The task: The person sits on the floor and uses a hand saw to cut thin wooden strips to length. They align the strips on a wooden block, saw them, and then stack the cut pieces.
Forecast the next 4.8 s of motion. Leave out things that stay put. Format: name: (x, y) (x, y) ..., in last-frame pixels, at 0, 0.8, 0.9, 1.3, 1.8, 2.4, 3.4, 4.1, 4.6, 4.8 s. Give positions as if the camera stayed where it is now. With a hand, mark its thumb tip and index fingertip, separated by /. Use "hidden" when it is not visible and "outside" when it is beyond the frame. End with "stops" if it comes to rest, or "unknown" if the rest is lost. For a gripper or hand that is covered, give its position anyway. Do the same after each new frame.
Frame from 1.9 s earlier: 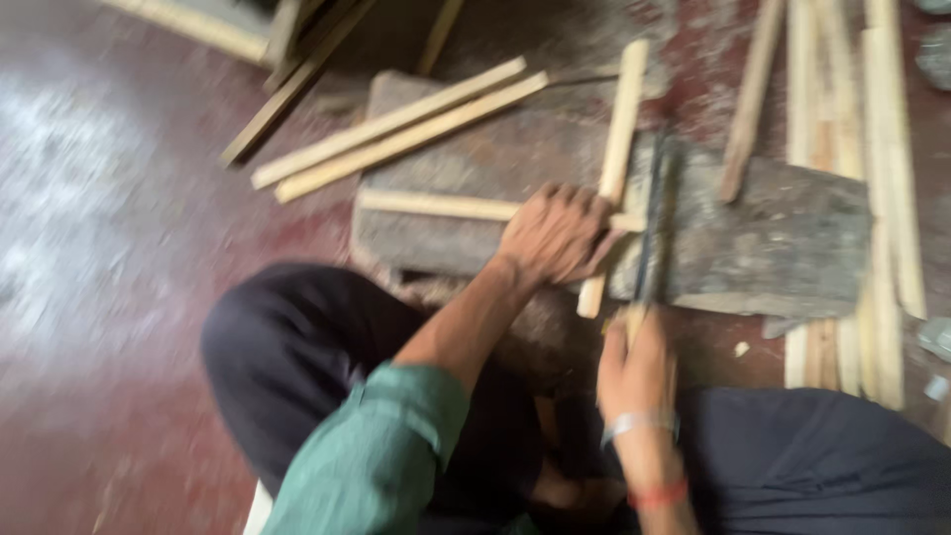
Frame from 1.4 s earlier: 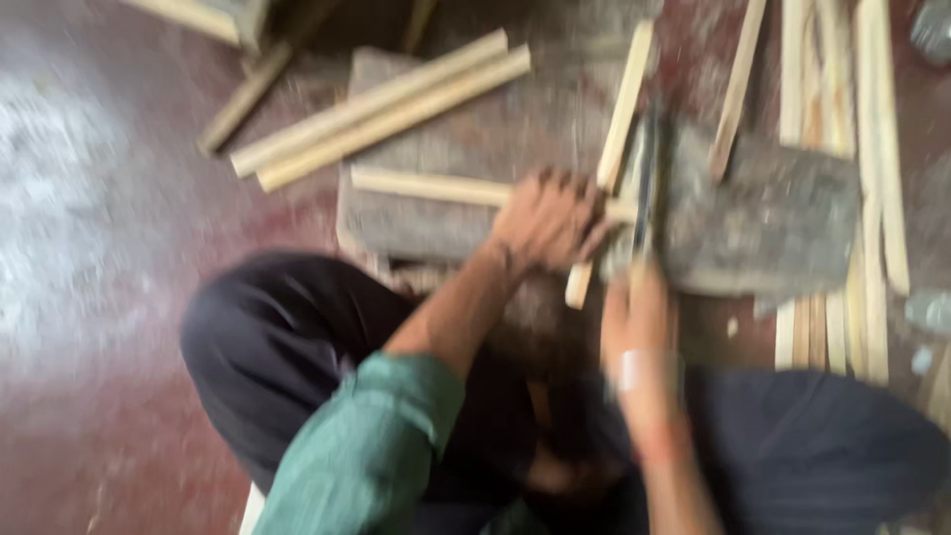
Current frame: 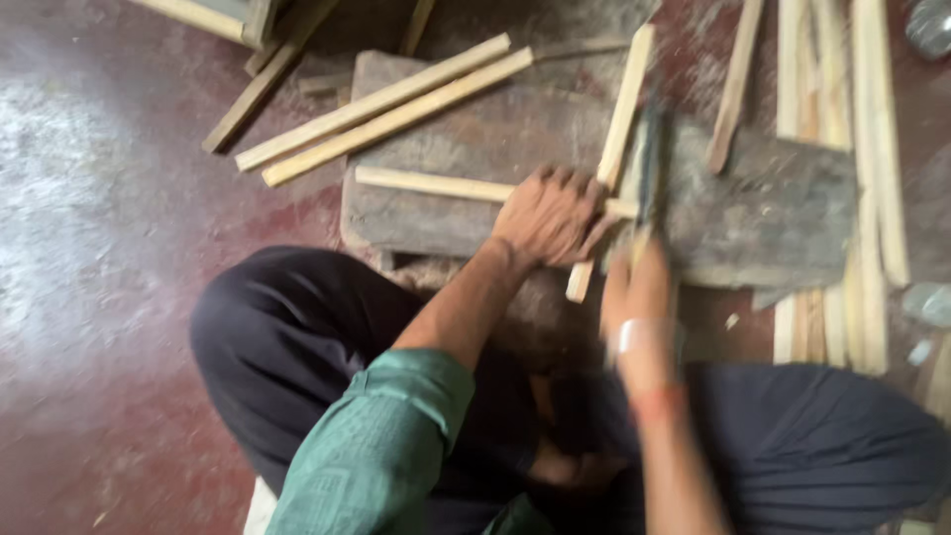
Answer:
hand saw with wooden handle: (646, 215) (650, 189) (640, 248) (649, 246) (635, 282) (643, 260) (638, 221) (640, 270) (632, 268) (646, 194)
left hand: (621, 229)/(593, 201) (619, 224)/(588, 201) (625, 223)/(596, 190) (615, 223)/(589, 195) (621, 213)/(600, 175) (616, 215)/(592, 182) (623, 224)/(594, 196) (619, 210)/(593, 180) (621, 215)/(598, 184) (623, 222)/(589, 198)
right hand: (621, 260)/(624, 262) (624, 273)/(629, 267) (615, 278)/(626, 259) (622, 273)/(626, 259) (612, 303)/(614, 292) (615, 286)/(621, 267) (614, 267)/(619, 263) (613, 290)/(614, 288) (609, 298)/(615, 280) (627, 265)/(624, 276)

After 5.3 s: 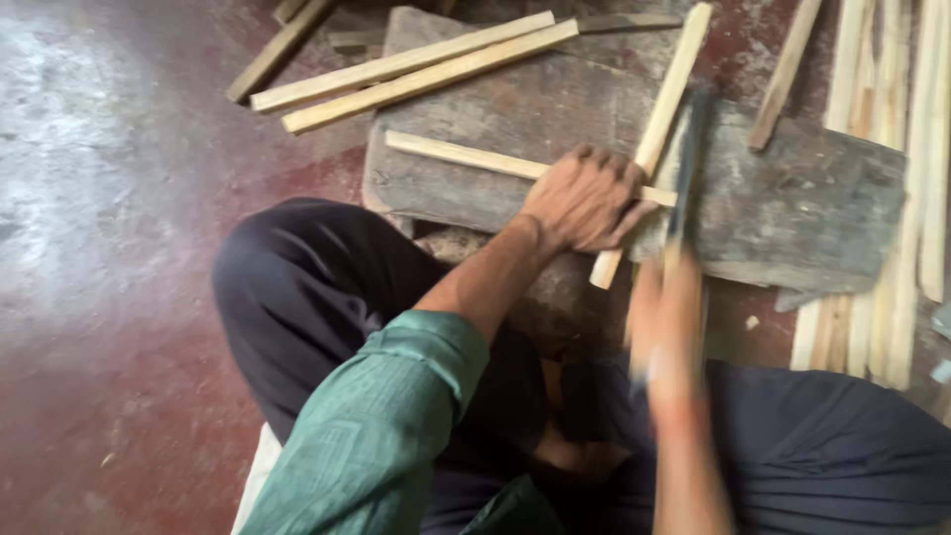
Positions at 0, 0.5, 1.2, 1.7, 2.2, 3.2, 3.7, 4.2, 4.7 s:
hand saw with wooden handle: (679, 220) (652, 274) (664, 187) (659, 253) (654, 259) (674, 219) (650, 268) (651, 233) (665, 189)
thin pale wooden strip: (529, 169) (512, 180) (514, 177) (520, 181) (516, 186) (526, 172) (517, 182) (507, 176) (514, 174)
left hand: (634, 214)/(607, 189) (635, 199)/(607, 170) (637, 222)/(609, 190) (636, 211)/(602, 181) (641, 212)/(613, 180) (636, 212)/(602, 189) (633, 204)/(609, 169) (640, 219)/(611, 184) (639, 227)/(611, 194)
right hand: (647, 265)/(647, 276) (626, 294)/(624, 295) (632, 277)/(636, 276) (629, 270)/(631, 261) (624, 274)/(628, 267) (637, 260)/(641, 255) (624, 291)/(622, 290) (624, 267)/(639, 243) (632, 248)/(633, 260)

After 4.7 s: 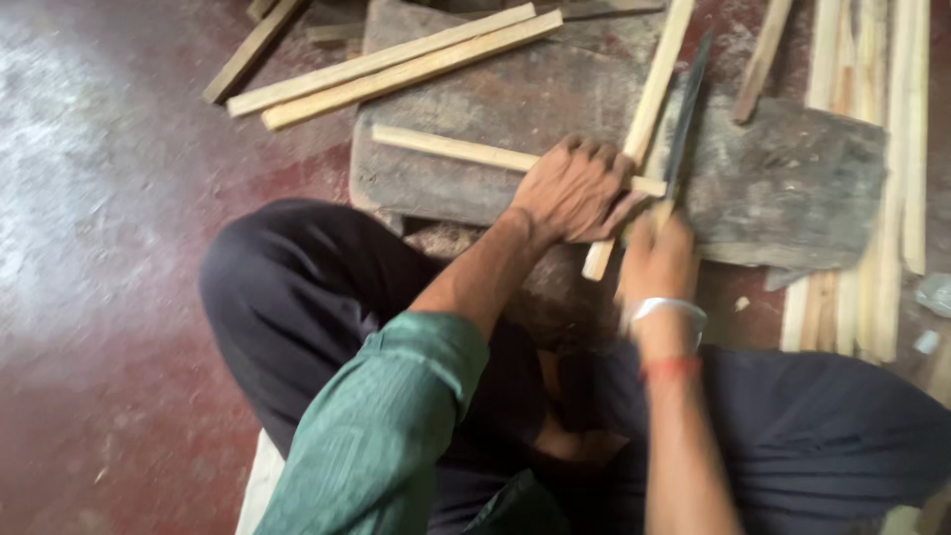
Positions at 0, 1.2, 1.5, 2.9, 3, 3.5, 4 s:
hand saw with wooden handle: (673, 175) (652, 248) (654, 270) (645, 250) (668, 192) (652, 254) (660, 209)
thin pale wooden strip: (519, 160) (515, 162) (528, 178) (521, 165) (526, 155) (524, 175) (518, 156)
left hand: (646, 215)/(618, 181) (645, 194)/(622, 161) (643, 194)/(624, 155) (637, 188)/(612, 157) (632, 199)/(605, 172) (640, 199)/(613, 162) (641, 203)/(610, 174)
right hand: (639, 236)/(639, 248) (627, 270)/(627, 262) (628, 292)/(622, 287) (619, 271)/(619, 265) (636, 237)/(636, 242) (623, 279)/(616, 280) (630, 261)/(634, 259)

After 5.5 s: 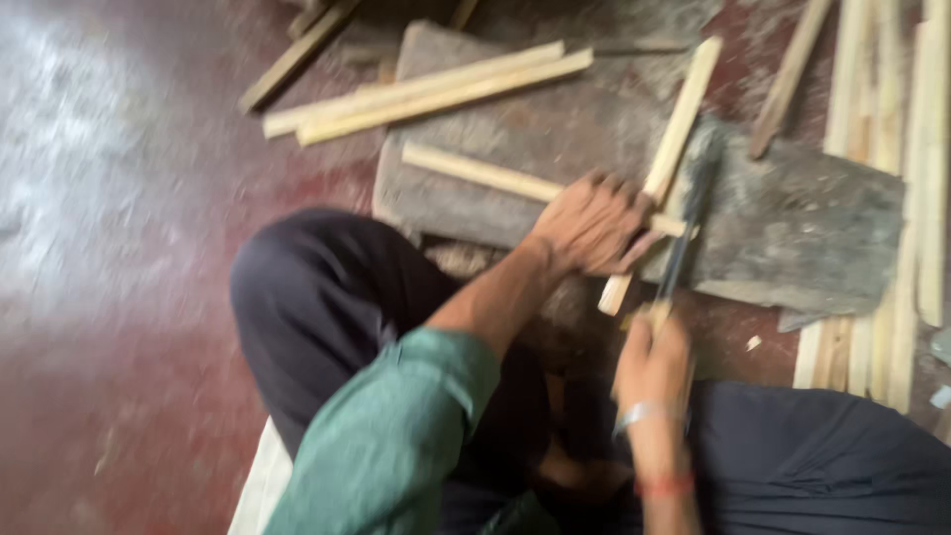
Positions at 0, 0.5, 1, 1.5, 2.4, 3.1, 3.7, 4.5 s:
hand saw with wooden handle: (673, 267) (672, 268) (675, 231) (674, 221) (661, 263) (652, 289) (694, 269) (678, 245)
thin pale wooden strip: (547, 192) (541, 185) (534, 174) (528, 192) (532, 196) (523, 192) stops
left hand: (655, 223)/(633, 185) (672, 213)/(643, 176) (655, 228)/(626, 195) (647, 246)/(618, 216) (648, 238)/(619, 206) (640, 231)/(616, 204) (625, 227)/(605, 201) (620, 229)/(604, 202)
right hand: (643, 284)/(641, 278) (650, 276)/(649, 273) (650, 278)/(659, 261) (645, 300)/(647, 296) (640, 274)/(637, 274) (651, 350)/(621, 337) (690, 306)/(666, 306) (670, 276)/(654, 279)

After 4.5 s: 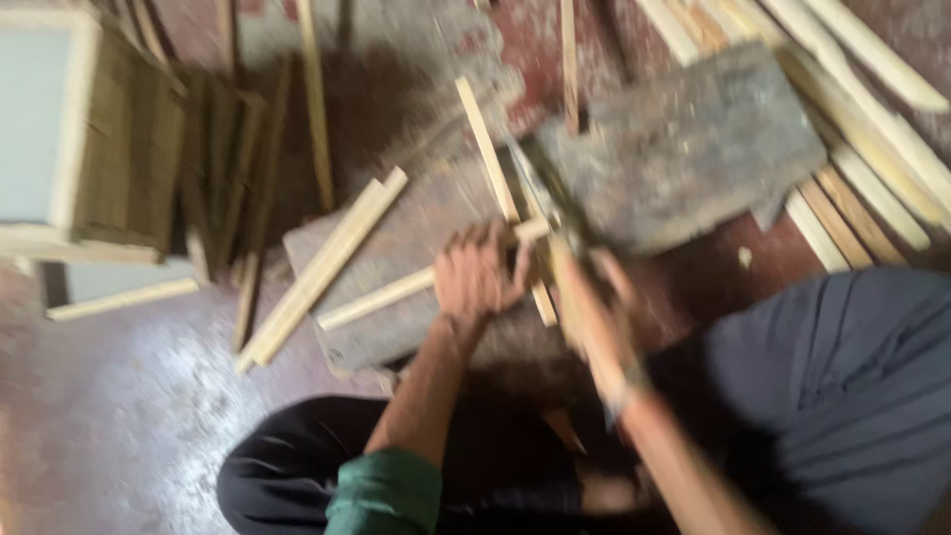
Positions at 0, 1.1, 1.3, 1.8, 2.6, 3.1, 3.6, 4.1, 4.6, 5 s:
hand saw with wooden handle: (560, 235) (545, 247) (532, 200) (531, 199) (544, 190) (571, 240) (570, 245) (546, 209) (569, 217) (618, 253)
thin pale wooden strip: (432, 276) (410, 260) (411, 246) (424, 261) (429, 254) (441, 259) (424, 262) (431, 263) (451, 249) (425, 284)
left hand: (528, 246)/(508, 232) (496, 211)/(473, 204) (505, 213)/(476, 196) (516, 222)/(492, 221) (519, 223)/(498, 213) (519, 217)/(495, 210) (515, 205)/(495, 200) (521, 224)/(499, 220) (534, 227)/(513, 221) (507, 228)/(485, 218)
right hand: (571, 265)/(567, 273) (554, 258)/(552, 272) (552, 229)/(553, 235) (551, 239)/(550, 248) (558, 235)/(556, 245) (573, 255)/(571, 258) (575, 260)/(570, 266) (555, 243)/(556, 258) (579, 253)/(573, 270) (646, 292)/(639, 303)

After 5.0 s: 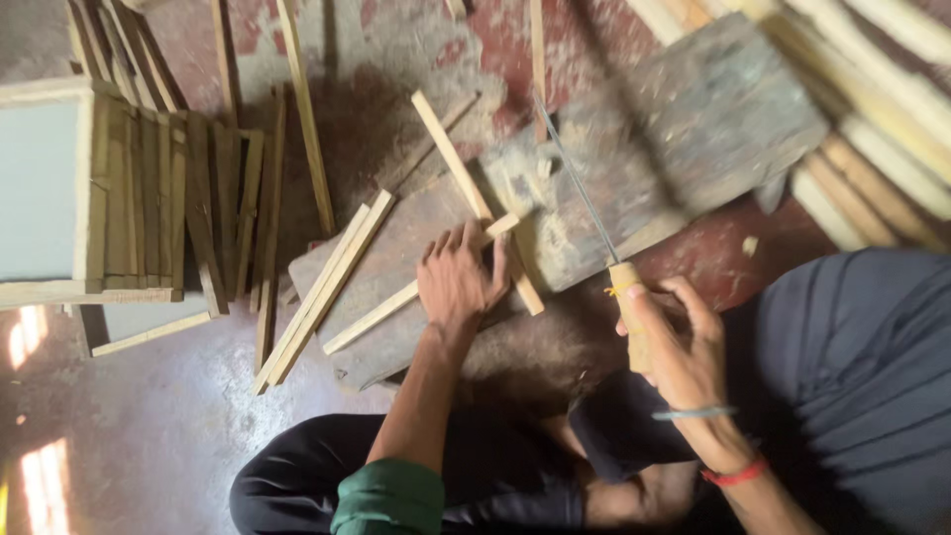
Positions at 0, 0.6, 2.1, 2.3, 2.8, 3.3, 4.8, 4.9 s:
hand saw with wooden handle: (609, 250) (610, 262) hidden (358, 358) stops
thin pale wooden strip: (419, 287) (338, 324) (260, 306) (285, 282) (294, 252) (360, 267) (358, 294) (417, 255)
pair of pale wooden strips: (322, 291) (312, 317) (61, 381) (114, 349) (121, 329) (241, 316) (226, 355) (318, 292)
left hand: (497, 228)/(477, 218) (394, 241)/(371, 225) (312, 308)/(182, 272) (343, 301)/(239, 249) (350, 287)/(271, 229) (385, 275)/(377, 225) (435, 309)/(395, 259) (434, 307)/(380, 261)
right hand: (635, 290)/(631, 301) (625, 304)/(626, 300) (262, 273)/(105, 205) (266, 280)/(147, 210) (278, 263)/(162, 169) (294, 245)/(186, 172) (289, 341)/(179, 290) (201, 323)/(87, 212)

